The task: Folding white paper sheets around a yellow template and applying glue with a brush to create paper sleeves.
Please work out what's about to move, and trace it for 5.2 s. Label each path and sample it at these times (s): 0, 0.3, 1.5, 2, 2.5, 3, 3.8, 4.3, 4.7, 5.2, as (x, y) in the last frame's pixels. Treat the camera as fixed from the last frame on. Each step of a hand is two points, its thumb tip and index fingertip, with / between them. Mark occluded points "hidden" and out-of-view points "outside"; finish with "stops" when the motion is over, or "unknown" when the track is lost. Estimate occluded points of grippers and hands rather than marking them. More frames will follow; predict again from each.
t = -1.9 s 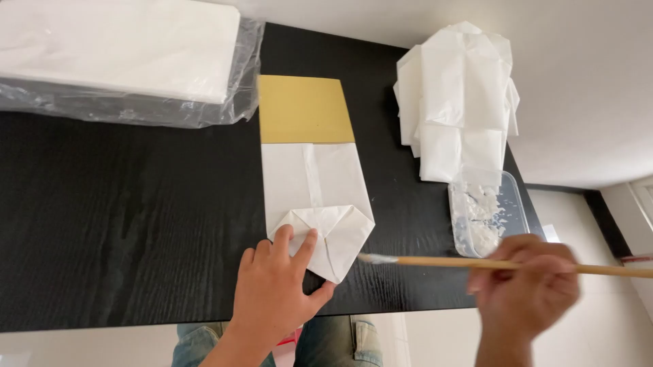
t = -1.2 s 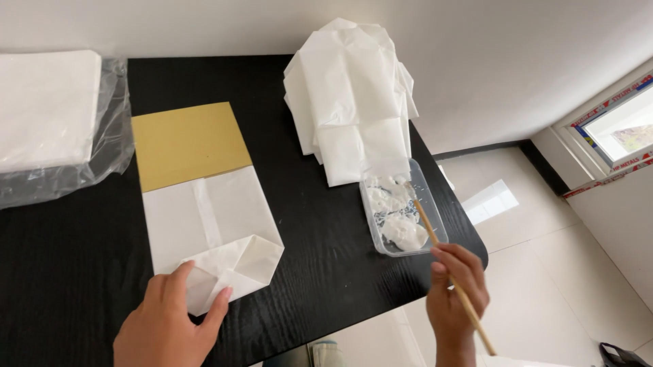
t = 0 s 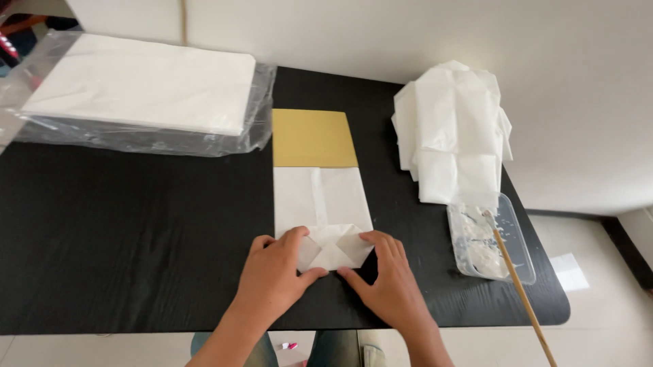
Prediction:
yellow cardboard template: (315, 159) (315, 159) (318, 164) (324, 181) (326, 200) (323, 201) (301, 253) (296, 249) (300, 244) (298, 240)
folded white paper sleeve: (321, 216) (318, 216) (321, 221) (317, 245) (293, 269) (295, 273) (282, 320) (283, 328) (286, 323) (284, 314)
left hand: (324, 272)/(306, 234) (321, 266)/(307, 237) (310, 277)/(320, 261) (326, 350)/(312, 296) (259, 343)/(262, 352) (278, 322)/(299, 334) (291, 366)/(265, 344) (268, 301)/(253, 195) (264, 285)/(267, 186) (253, 263)/(281, 192)
right hand: (343, 269)/(361, 238) (333, 253)/(356, 228) (330, 287)/(330, 254) (326, 327)/(321, 291) (333, 290)/(333, 249) (335, 151)/(358, 158) (330, 292)/(331, 248) (312, 319)/(325, 241) (290, 275)/(313, 219) (287, 275)/(316, 214)

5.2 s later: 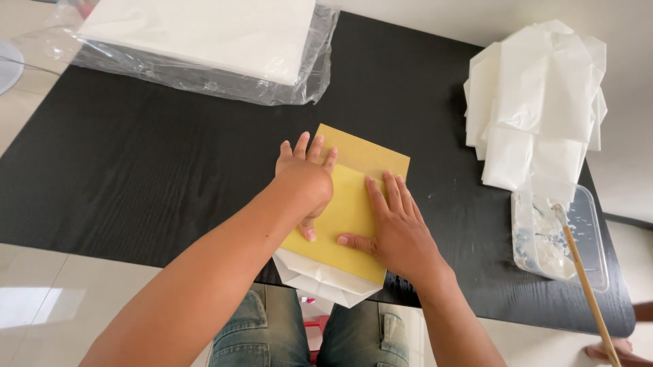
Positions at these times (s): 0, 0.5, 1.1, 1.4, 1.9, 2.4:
folded white paper sleeve: (326, 279) (313, 269) (279, 240) (278, 237) (276, 246) (302, 269)
left hand: (301, 224)/(335, 154) (296, 218)/(290, 181) (358, 265)/(335, 215) (368, 290)/(338, 224) (343, 301)/(324, 233) (300, 266)/(311, 314)
right hand: (334, 242)/(369, 183) (337, 228)/(377, 186) (358, 223)/(378, 189) (357, 224)/(378, 190) (353, 160)/(390, 142) (364, 152)/(390, 151)

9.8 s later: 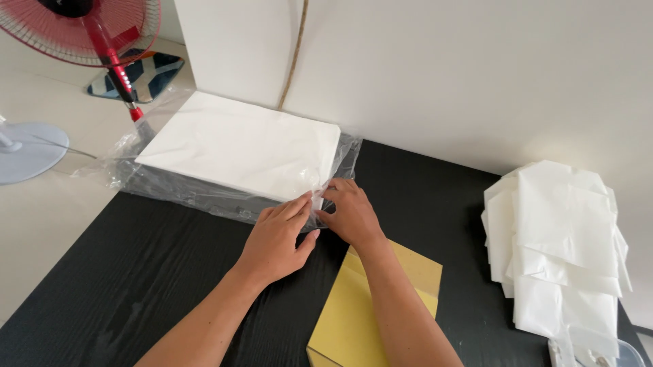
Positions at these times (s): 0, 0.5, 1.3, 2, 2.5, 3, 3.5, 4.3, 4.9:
yellow cardboard template: (362, 311) (362, 311) (362, 311) (362, 311) (362, 311) (362, 311) (368, 311) (377, 310) (377, 306)
white paper sheet: (245, 148) (246, 149) (275, 158) (348, 168) (506, 227) outside outside outside outside
left hand: (317, 232)/(311, 205) (315, 232)/(309, 204) (315, 231)/(309, 205) (327, 234)/(319, 197) (348, 262)/(330, 207) (282, 319)/(272, 286) (197, 362)/(179, 286) outside/(30, 359) (69, 351)/(76, 346)
right hand: (318, 213)/(321, 201) (322, 201)/(326, 204) (361, 193)/(355, 190) (447, 166)/(451, 163) outside outside (564, 304)/(559, 315) outside outside/(380, 350)

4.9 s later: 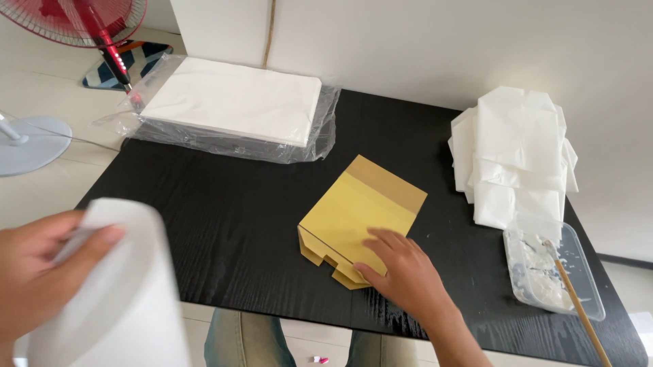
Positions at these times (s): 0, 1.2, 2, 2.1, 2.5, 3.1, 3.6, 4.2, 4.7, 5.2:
yellow cardboard template: (361, 219) (366, 207) (364, 189) (363, 191) (363, 203) (360, 221) (361, 216) (360, 213) (373, 176) (369, 176)
white paper sheet: (117, 296) (301, 272) (345, 273) (352, 278) (337, 273) (330, 279) (344, 277) (348, 273) (353, 270) (358, 271)
left hand: (113, 230)/(117, 233) (278, 164)/(273, 173) (269, 204)/(250, 182) (310, 259)/(300, 215) (319, 295)/(311, 248) (326, 293)/(316, 257) (336, 297)/(328, 258) (341, 299)/(324, 258) (354, 303)/(350, 267) (357, 294)/(352, 253)
right hand: (358, 268)/(362, 245) (402, 186)/(386, 181) (405, 212)/(382, 207) (412, 219)/(385, 209) (408, 248)/(387, 234) (390, 282)/(370, 267) (395, 273)/(376, 265) (393, 270)/(376, 267) (419, 169)/(404, 153) (380, 192)/(383, 173)

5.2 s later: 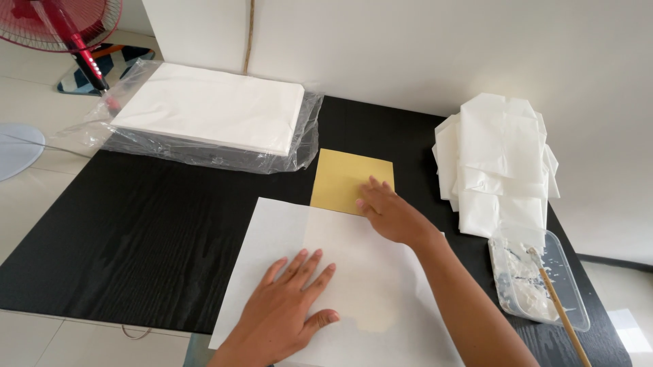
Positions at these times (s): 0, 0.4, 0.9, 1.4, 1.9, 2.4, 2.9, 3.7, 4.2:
yellow cardboard template: (351, 186) (354, 190) (352, 187) (353, 196) (352, 202) (370, 162) (410, 107) (364, 239) (358, 234)
white paper sheet: (339, 287) (340, 287) (342, 287) (337, 294) (326, 302) (331, 297) (335, 292) (331, 287) (331, 287)
left hand: (337, 313)/(333, 268) (322, 306)/(315, 268) (321, 289)/(311, 275) (330, 349)/(344, 298) (329, 352)/(333, 309) (322, 342)/(332, 305) outside/(340, 292) (321, 364)/(300, 281) (331, 349)/(302, 277)
right hand: (360, 203)/(364, 183) (408, 206)/(392, 196) (385, 217)/(380, 196) (376, 204)/(389, 184) (347, 186)/(375, 171) (391, 106)/(446, 98) (451, 21)/outside (366, 175)/(381, 159) (336, 248)/(346, 196)

